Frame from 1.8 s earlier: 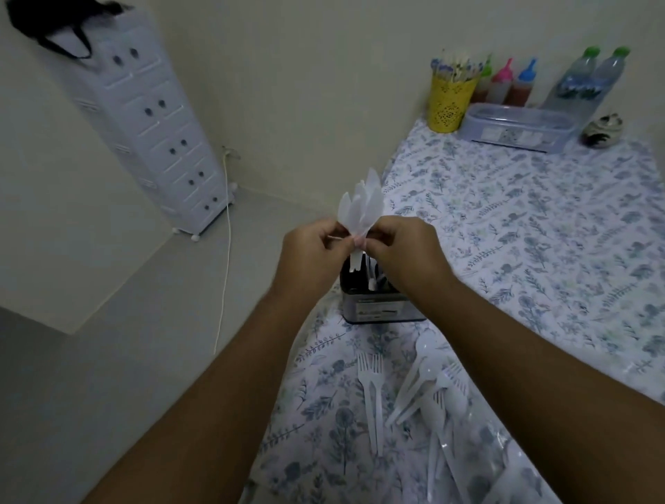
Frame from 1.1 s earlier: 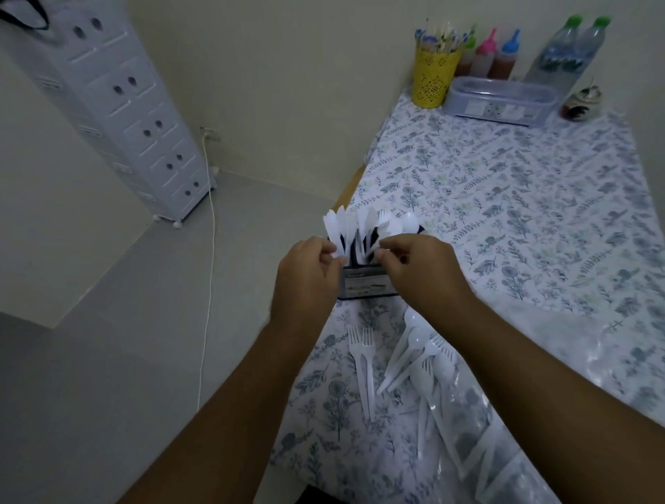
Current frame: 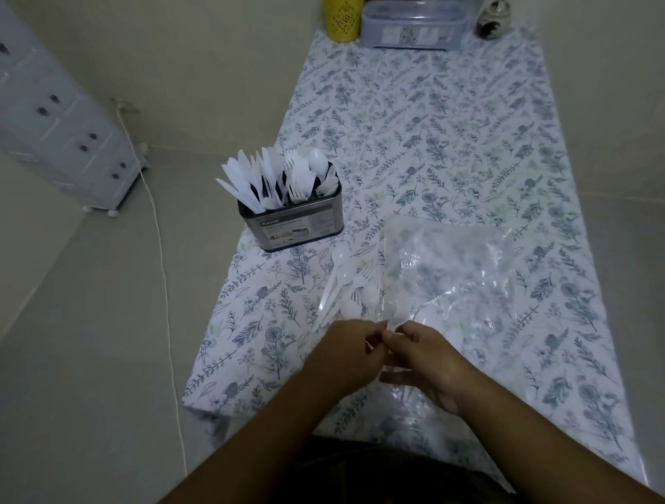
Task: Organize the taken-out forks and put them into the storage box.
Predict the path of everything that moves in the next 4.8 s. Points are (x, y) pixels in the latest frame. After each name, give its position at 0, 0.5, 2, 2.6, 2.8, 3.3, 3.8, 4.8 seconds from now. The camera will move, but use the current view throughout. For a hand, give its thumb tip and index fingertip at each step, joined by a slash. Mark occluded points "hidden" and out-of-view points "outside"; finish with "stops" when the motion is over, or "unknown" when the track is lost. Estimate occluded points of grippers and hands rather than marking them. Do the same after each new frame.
bunch of white plastic forks: (391, 330) (412, 338) (418, 331) (408, 328) (403, 329) (416, 333) (411, 327) (392, 341)
left hand: (387, 336)/(394, 332) (348, 287)/(343, 291) (359, 317)/(345, 318) (388, 302)/(393, 311) (387, 306)/(393, 312) (351, 315)/(350, 319) (363, 299)/(367, 292) (396, 343)/(388, 326)
right hand: (382, 331)/(378, 345) (396, 333)/(383, 331) (404, 320)/(389, 320) (399, 309)/(387, 314) (393, 311)/(381, 318) (404, 322)/(392, 316) (401, 313)/(390, 307) (390, 351)/(388, 360)

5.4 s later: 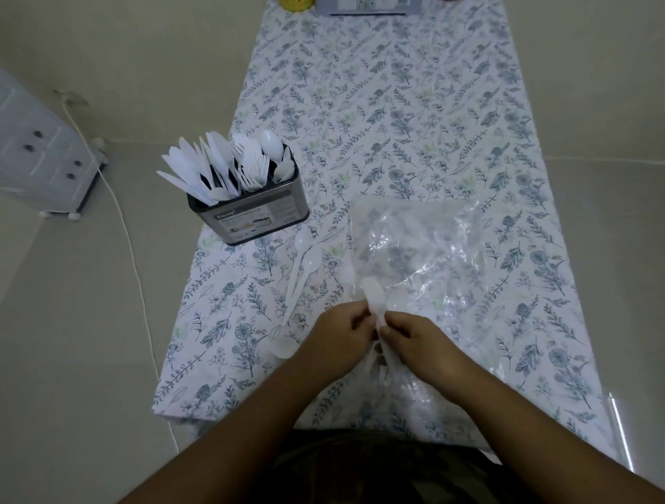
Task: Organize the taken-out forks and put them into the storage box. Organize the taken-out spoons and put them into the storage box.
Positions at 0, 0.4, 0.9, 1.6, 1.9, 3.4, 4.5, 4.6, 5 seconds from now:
bunch of white plastic forks: (379, 320) (441, 315) (394, 311) (386, 302) (388, 304) (344, 302) (246, 146) (249, 150) (247, 159)
left hand: (372, 317)/(382, 319) (379, 342)/(383, 318) (307, 346)/(299, 313) (341, 321)/(331, 330) (338, 320)/(330, 334) (335, 309)/(333, 290) (236, 148)/(235, 146) (231, 156)/(234, 161) (215, 151)/(223, 144)
right hand: (383, 326)/(372, 335) (441, 316)/(429, 323) (391, 310)/(394, 328) (385, 303)/(377, 304) (387, 306)/(376, 303) (342, 312)/(343, 299) (242, 151)/(241, 143) (248, 154)/(248, 151) (272, 167)/(270, 157)

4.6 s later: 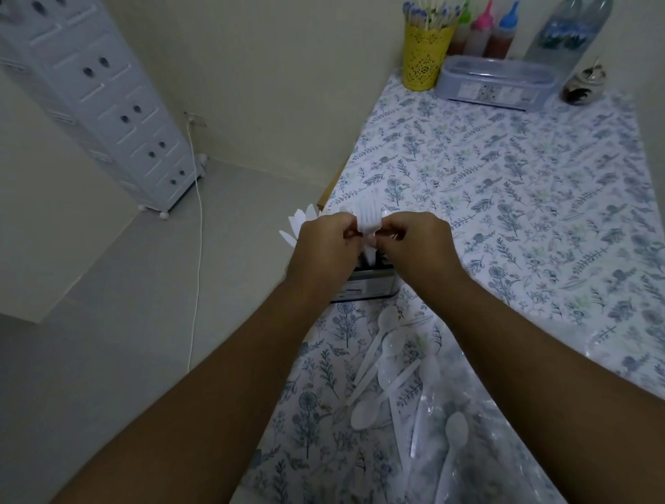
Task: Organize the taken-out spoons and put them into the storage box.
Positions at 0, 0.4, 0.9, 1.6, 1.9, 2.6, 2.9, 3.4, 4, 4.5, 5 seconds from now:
bunch of white plastic forks: (369, 229) (369, 239) (366, 244) stops
bunch of white plastic spoons: (378, 351) (378, 351) (378, 351) (442, 415) (449, 417) (447, 414) (444, 420) (429, 420) (469, 443) (457, 447) (486, 462)
left hand: (356, 235)/(357, 240) (351, 235)/(358, 228) (369, 377)/(362, 376) (380, 368)/(376, 366) (362, 364)/(364, 352) (384, 407)/(375, 396) (348, 408)/(351, 410) (421, 389)/(409, 369) (389, 378)/(387, 370) (450, 409)/(450, 409) (437, 380)/(421, 357)
right hand: (372, 236)/(372, 234) (394, 257)/(393, 245) (433, 401)/(424, 395) (436, 398)/(421, 399) (438, 409)/(428, 393) (444, 401)/(431, 402) (441, 419)/(424, 408) (423, 415)/(410, 404) (461, 435)/(448, 419) (455, 423)/(439, 415) (479, 449)/(467, 440)

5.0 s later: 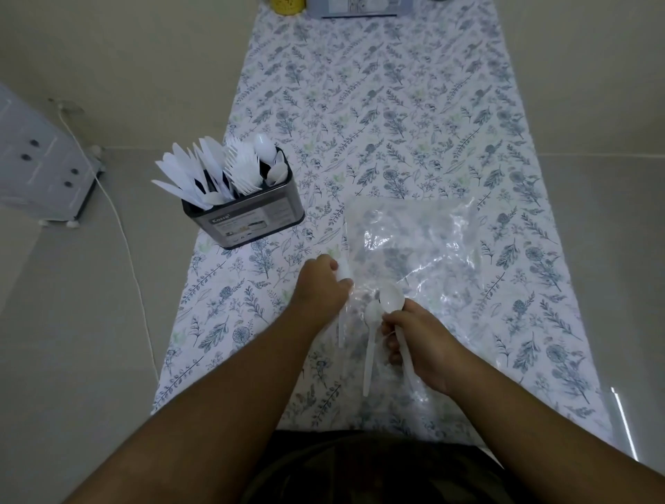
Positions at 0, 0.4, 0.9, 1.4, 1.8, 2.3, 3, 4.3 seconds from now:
bunch of white plastic spoons: (400, 330) (401, 330) (384, 325) (411, 337) (395, 330) (378, 316) (336, 288) (271, 158)
left hand: (349, 279)/(334, 266) (325, 283)/(313, 273) (374, 296)/(380, 318) (375, 336)/(369, 322) (387, 317)/(397, 309) (372, 304)/(377, 302) (325, 275)/(329, 251) (248, 139)/(250, 125)
right hand: (386, 319)/(377, 316) (389, 315)/(380, 310) (370, 308)/(366, 294) (399, 331)/(394, 311) (394, 304)/(380, 298) (373, 300)/(352, 285) (338, 280)/(334, 255) (269, 137)/(267, 131)

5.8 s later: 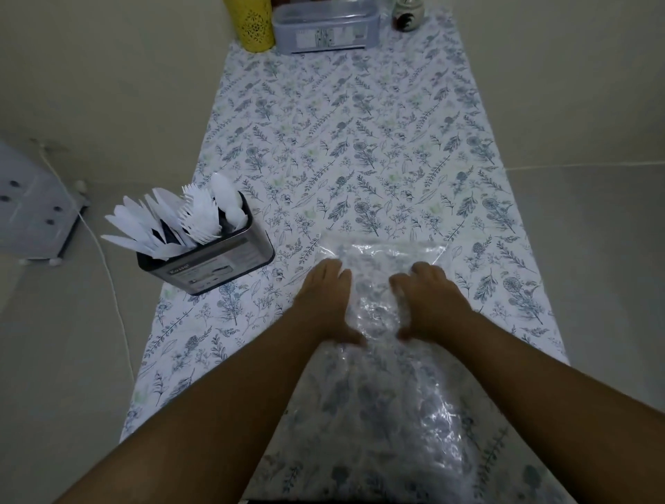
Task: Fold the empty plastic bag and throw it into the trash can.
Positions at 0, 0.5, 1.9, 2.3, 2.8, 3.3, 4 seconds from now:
clear plastic bag: (382, 343) (375, 348) (386, 346) (385, 374) (381, 390) (382, 387) (611, 413)
left hand: (367, 344)/(349, 273) (354, 340)/(343, 245) (327, 309)/(325, 316) (324, 329)/(319, 342) (325, 357)/(322, 332) (327, 341)/(323, 336) outside
right hand: (392, 339)/(392, 276) (394, 323)/(399, 242) (457, 329)/(446, 333) (486, 307)/(447, 321) (438, 371)/(447, 361) (452, 390)/(444, 372) outside

